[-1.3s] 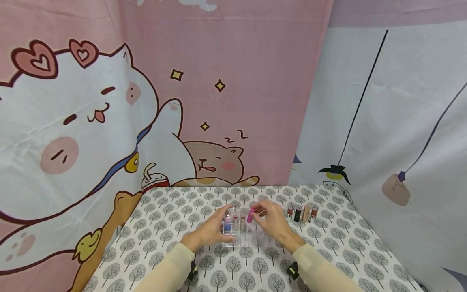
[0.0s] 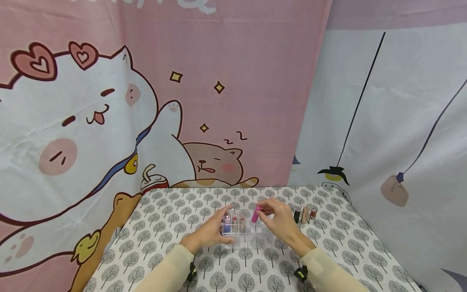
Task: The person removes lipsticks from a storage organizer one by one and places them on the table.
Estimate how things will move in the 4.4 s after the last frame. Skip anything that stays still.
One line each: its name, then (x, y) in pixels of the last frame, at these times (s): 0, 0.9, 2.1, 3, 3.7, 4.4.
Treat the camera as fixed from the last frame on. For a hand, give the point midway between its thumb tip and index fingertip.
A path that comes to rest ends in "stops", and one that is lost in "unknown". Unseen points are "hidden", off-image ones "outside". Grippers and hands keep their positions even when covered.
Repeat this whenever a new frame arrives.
bright pink lipstick: (256, 215) (261, 213) (275, 209) (285, 209) (288, 212) (291, 216)
right hand: (262, 211) (268, 209) (282, 205) (292, 206) (296, 208) (298, 211)

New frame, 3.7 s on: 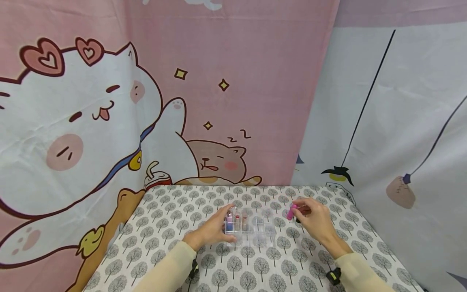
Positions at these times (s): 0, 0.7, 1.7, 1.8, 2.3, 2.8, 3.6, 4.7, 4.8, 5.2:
bright pink lipstick: (291, 212) (294, 215) (295, 219) (295, 221) stops
right hand: (299, 208) (301, 211) (302, 216) (302, 216) (301, 219) (301, 219) (301, 218) (290, 214) (288, 214) (281, 214)

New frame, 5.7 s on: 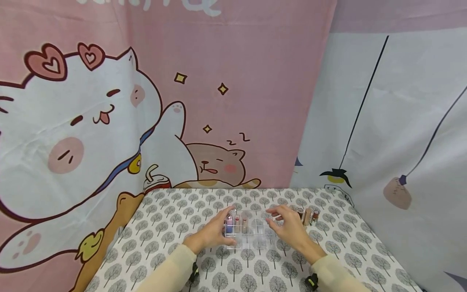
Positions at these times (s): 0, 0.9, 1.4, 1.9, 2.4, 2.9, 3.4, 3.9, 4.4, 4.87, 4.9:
clear-cased beige lipstick with red end: (244, 225) (244, 225) (244, 225) (244, 225) (244, 224) (244, 224) (244, 222) (245, 219) (247, 217) (253, 217) (253, 217)
right hand: (272, 217) (259, 220) (253, 221) (250, 220) (249, 221) (249, 219) (249, 218) (251, 215) (254, 213) (260, 212) (260, 212)

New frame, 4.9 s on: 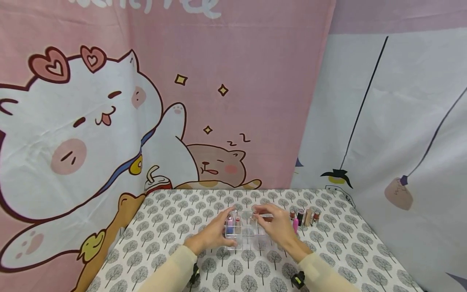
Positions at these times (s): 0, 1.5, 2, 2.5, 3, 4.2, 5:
clear-cased beige lipstick with red end: (253, 217) (284, 211) (295, 210) (303, 210) (305, 214) (303, 225) (304, 226)
right hand: (260, 213) (292, 206) (305, 205) (312, 204) (314, 209) (310, 220) (310, 220)

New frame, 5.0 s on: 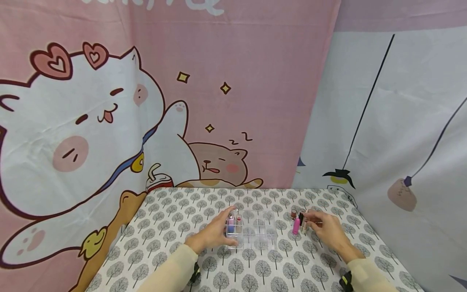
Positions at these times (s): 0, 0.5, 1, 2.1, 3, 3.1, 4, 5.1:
right hand: (312, 220) (313, 220) (311, 215) (294, 214) (275, 217) (272, 217) (253, 222) (245, 220)

